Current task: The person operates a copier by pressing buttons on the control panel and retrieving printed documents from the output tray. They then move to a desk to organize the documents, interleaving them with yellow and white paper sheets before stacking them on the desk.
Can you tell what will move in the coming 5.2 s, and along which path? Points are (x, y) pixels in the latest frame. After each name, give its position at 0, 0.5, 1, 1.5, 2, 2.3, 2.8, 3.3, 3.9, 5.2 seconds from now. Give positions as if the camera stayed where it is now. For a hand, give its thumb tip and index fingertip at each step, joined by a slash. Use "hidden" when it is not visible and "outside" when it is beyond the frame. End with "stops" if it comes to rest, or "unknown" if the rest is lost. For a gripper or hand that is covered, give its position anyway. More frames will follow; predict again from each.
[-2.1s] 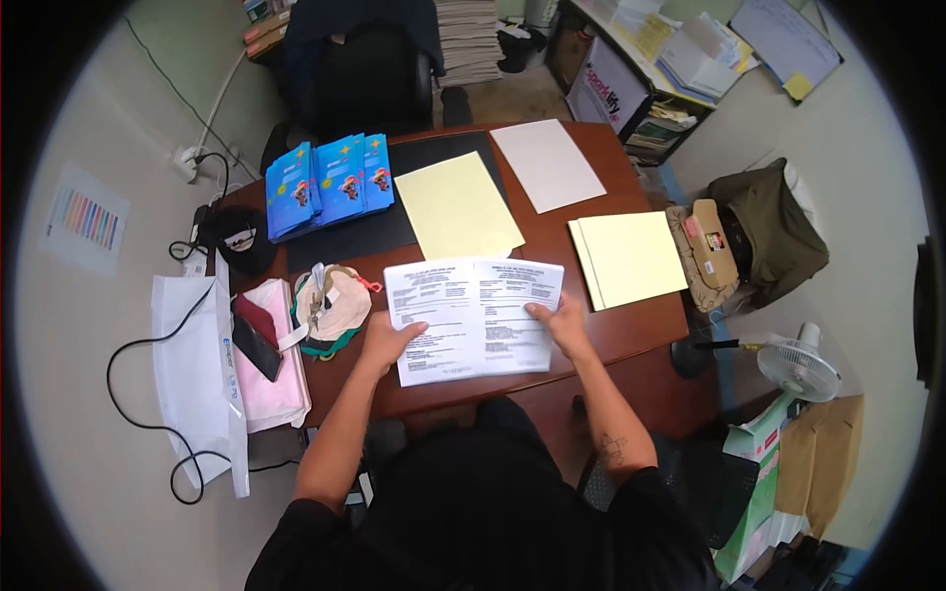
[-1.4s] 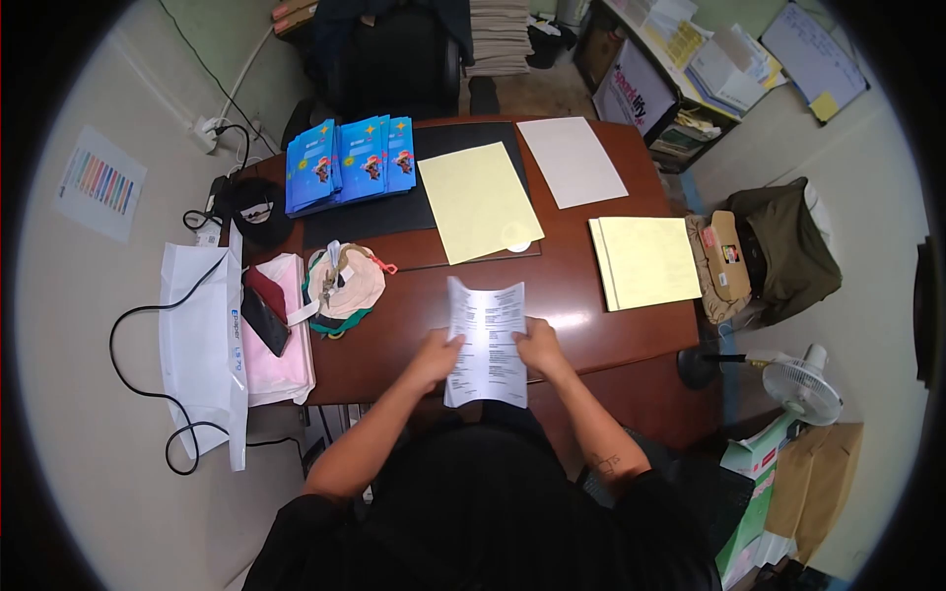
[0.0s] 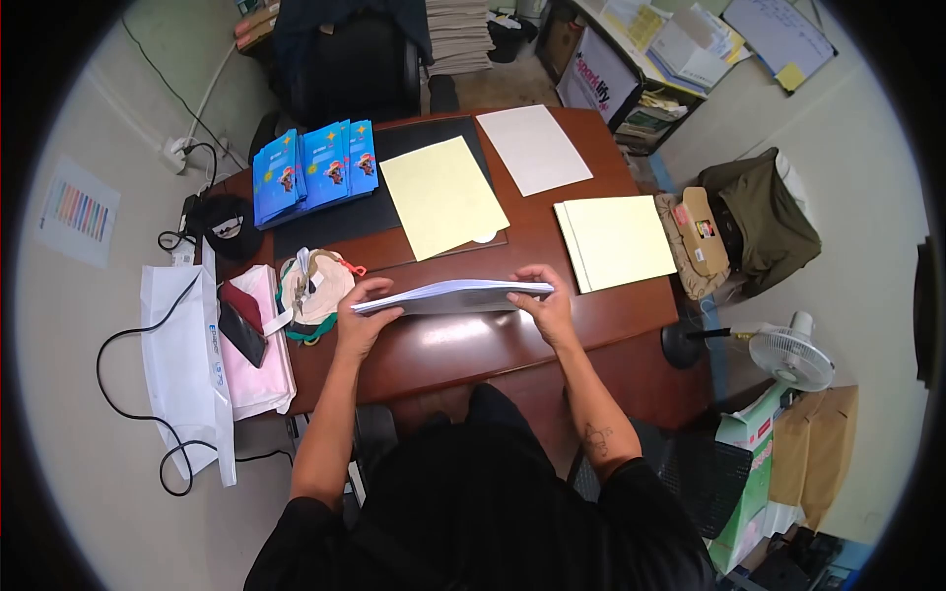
stack of printed documents: (452, 297) (453, 295) (456, 289) (458, 293) (418, 330) (424, 325) (398, 326) (428, 306) (425, 302) (455, 331)
yellow paper sheet: (443, 197) (443, 197) (443, 197) (443, 197) (440, 194) (444, 189) (449, 309) (438, 313) (429, 316) (450, 342)
blank white paper sheet: (534, 149) (534, 149) (534, 149) (534, 149) (534, 149) (534, 149) (534, 149) (534, 149) (536, 148) (527, 367)
left hand: (402, 306)/(393, 286) (401, 305)/(389, 290) (402, 303)/(392, 290) (418, 308)/(408, 296) (384, 356)/(379, 341) (390, 346)/(386, 330) (345, 295)/(394, 312) (394, 329)/(394, 319) (382, 331)/(377, 309) (408, 324)/(423, 307)
right hand: (507, 293)/(517, 277) (506, 290)/(515, 276) (508, 288)/(519, 271) (507, 292)/(515, 281) (483, 222)/(511, 205) (492, 204)/(495, 198) (506, 342)/(495, 340) (521, 344)/(490, 321) (570, 169)/(597, 164) (544, 375)/(551, 377)

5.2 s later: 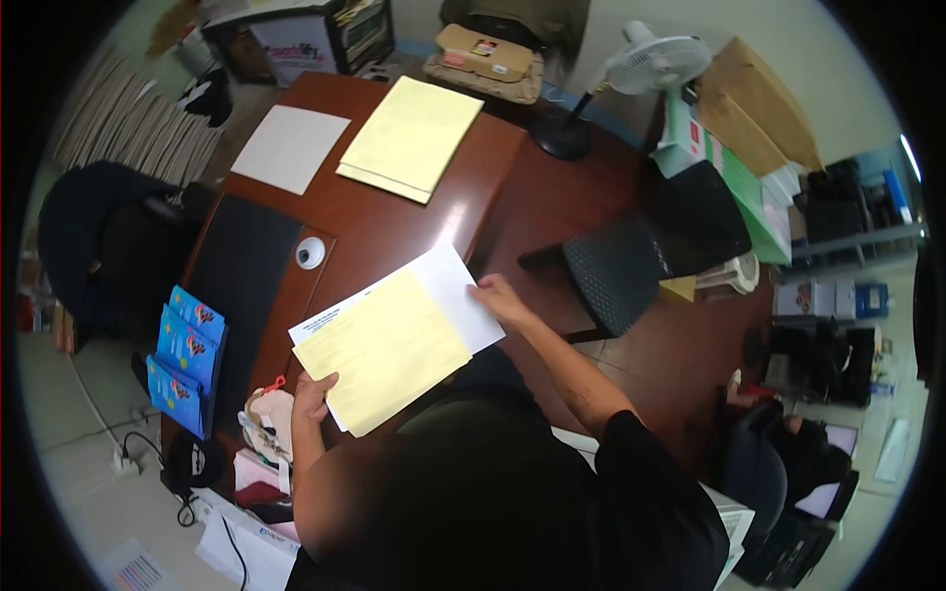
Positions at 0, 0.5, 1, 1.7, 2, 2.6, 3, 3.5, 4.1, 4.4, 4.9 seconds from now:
stack of printed documents: (374, 340) (396, 317) (387, 315) (361, 278) (362, 281) (357, 268) (363, 272) (364, 274) (366, 275) (363, 234) (405, 129)
yellow paper sheet: (383, 350) (404, 335) (388, 320) (362, 293) (364, 294) (359, 283) (364, 285) (367, 283) (369, 283) (361, 233) (406, 127)
left hand: (340, 377)/(336, 353) (345, 355)/(325, 336) (326, 322)/(325, 322) (321, 320)/(300, 310) (316, 316)/(307, 314) (315, 316)/(306, 309) (318, 319)/(313, 313) (321, 324)/(317, 314) (327, 331)/(324, 321) (336, 297)/(328, 282) (398, 170)/(388, 173)
right hand: (468, 290)/(478, 284) (448, 308)/(442, 303) (426, 278)/(426, 279) (412, 271)/(415, 247) (417, 257)/(420, 243) (413, 259)/(414, 247) (424, 260)/(419, 243) (431, 260)/(422, 246) (438, 264)/(428, 244) (435, 197)/(433, 187) (456, 92)/(445, 85)

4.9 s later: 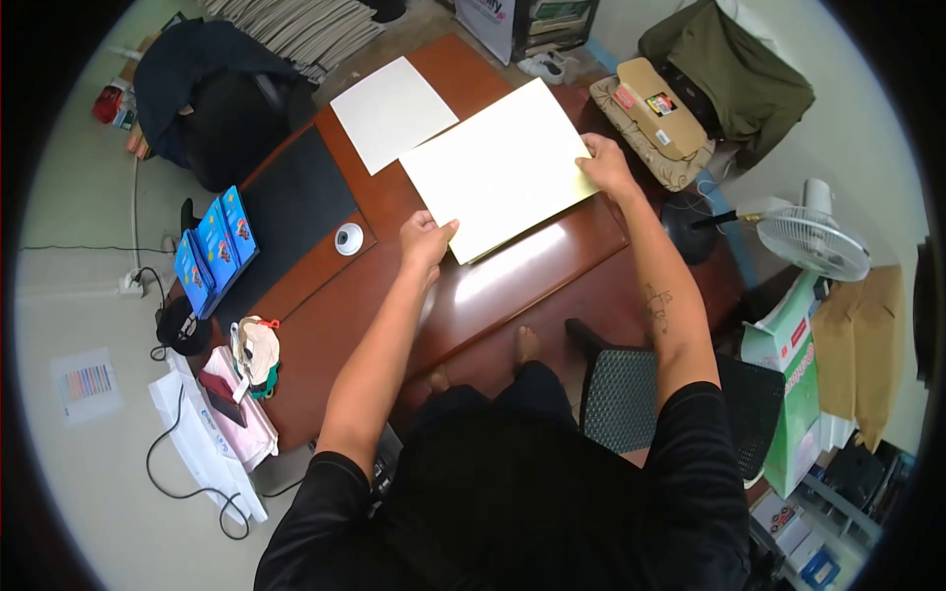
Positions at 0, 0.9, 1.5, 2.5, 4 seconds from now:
left hand: (456, 222)/(447, 217) (462, 228)/(447, 227) (415, 245)/(398, 241) unknown
right hand: (576, 160)/(571, 144) (574, 166)/(570, 149) (629, 221)/(645, 209) (502, 436)/(505, 440) (547, 276)/(582, 302)

